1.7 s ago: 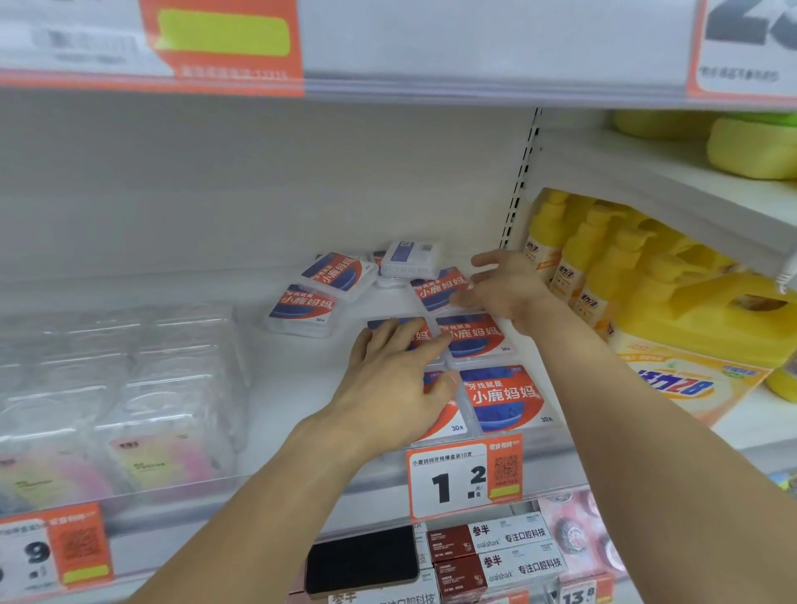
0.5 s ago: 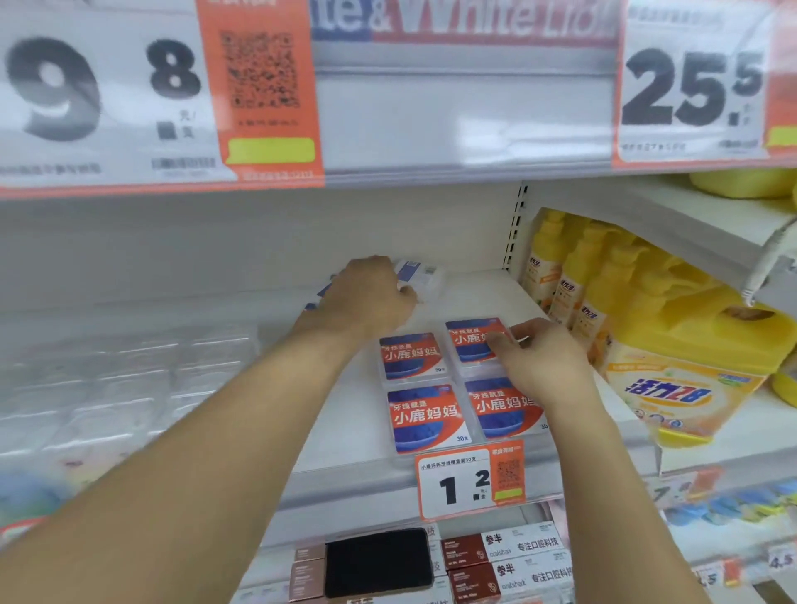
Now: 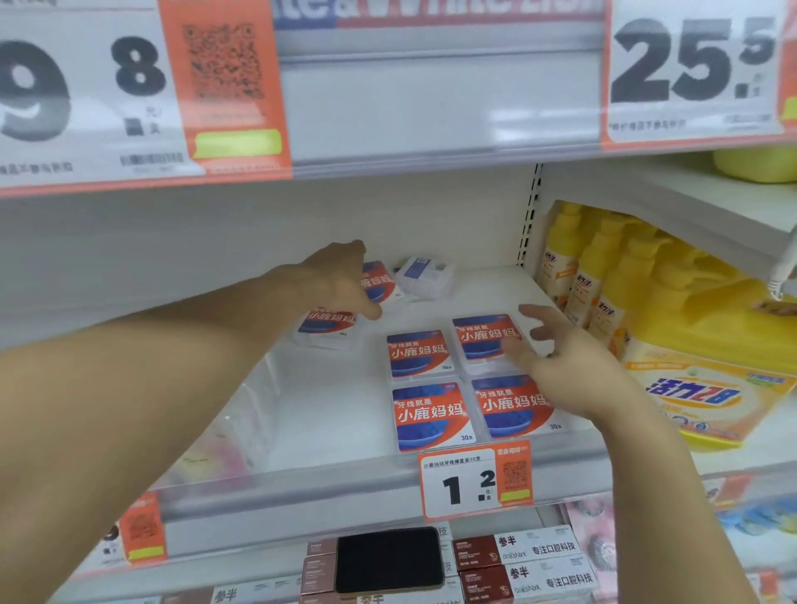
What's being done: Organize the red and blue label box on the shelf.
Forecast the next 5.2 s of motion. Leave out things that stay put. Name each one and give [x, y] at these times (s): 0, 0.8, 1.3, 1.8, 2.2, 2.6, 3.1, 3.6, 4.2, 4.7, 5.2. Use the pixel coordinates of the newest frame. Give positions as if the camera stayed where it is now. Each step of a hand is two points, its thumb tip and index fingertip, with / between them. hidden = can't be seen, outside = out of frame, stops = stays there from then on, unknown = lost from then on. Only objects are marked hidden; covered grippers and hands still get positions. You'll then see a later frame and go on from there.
red and blue label floss box: [374, 284] [419, 341] stops
red and blue label floss box: [327, 323] hidden hidden [323, 326] [346, 265] [413, 398] [424, 423] [434, 425] [427, 421] [430, 417] [430, 408]
red and blue label floss box: [426, 275] [426, 275] [426, 275] [413, 265] [488, 250] [541, 396] [551, 395] [572, 390] [532, 417] [526, 408] [520, 390]
left hand: [383, 318]/[365, 261] [416, 377]/[425, 320] [430, 350]/[418, 298] [366, 332]/[333, 304] [389, 267]/[365, 230] [449, 432]/[414, 337] [463, 468]/[413, 372] [468, 464]/[417, 372] [469, 462]/[416, 388] [468, 460]/[415, 373] [479, 436]/[417, 370]
right hand: [504, 333]/[518, 302] [489, 345]/[507, 313] [491, 326]/[515, 293] [403, 278]/[430, 223] [469, 252]/[503, 231] [508, 412]/[544, 375] [540, 425]/[612, 381] [593, 379]/[631, 350] [559, 477]/[568, 427] [521, 451]/[533, 405] [518, 420]/[524, 391]

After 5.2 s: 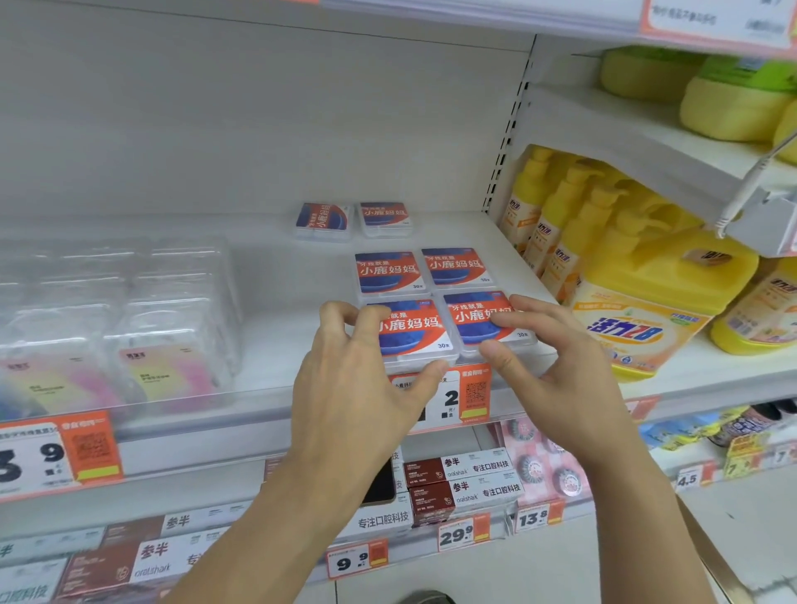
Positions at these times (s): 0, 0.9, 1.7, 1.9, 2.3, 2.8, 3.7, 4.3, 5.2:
red and blue label floss box: [321, 218] [321, 218] [321, 218] [321, 218] [314, 206] [323, 203] [337, 200] [416, 307] [408, 315]
red and blue label floss box: [385, 217] [385, 217] [385, 217] [385, 217] [385, 209] [377, 201] [492, 181] [511, 297] [497, 311]
left hand: [452, 358]/[393, 297] [408, 295]/[399, 251] [417, 305]/[414, 262] [418, 307]/[415, 263] [370, 233]/[367, 210] [352, 205]/[331, 194] [342, 174]/[320, 154] [446, 317]/[408, 264] [415, 359]/[399, 289]
right hand: [485, 346]/[491, 321] [464, 269]/[467, 242] [460, 285]/[469, 263] [457, 287]/[469, 268] [398, 234]/[399, 214] [374, 230]/[401, 214] [507, 180]/[515, 171] [519, 293]/[535, 271] [487, 354]/[504, 293]

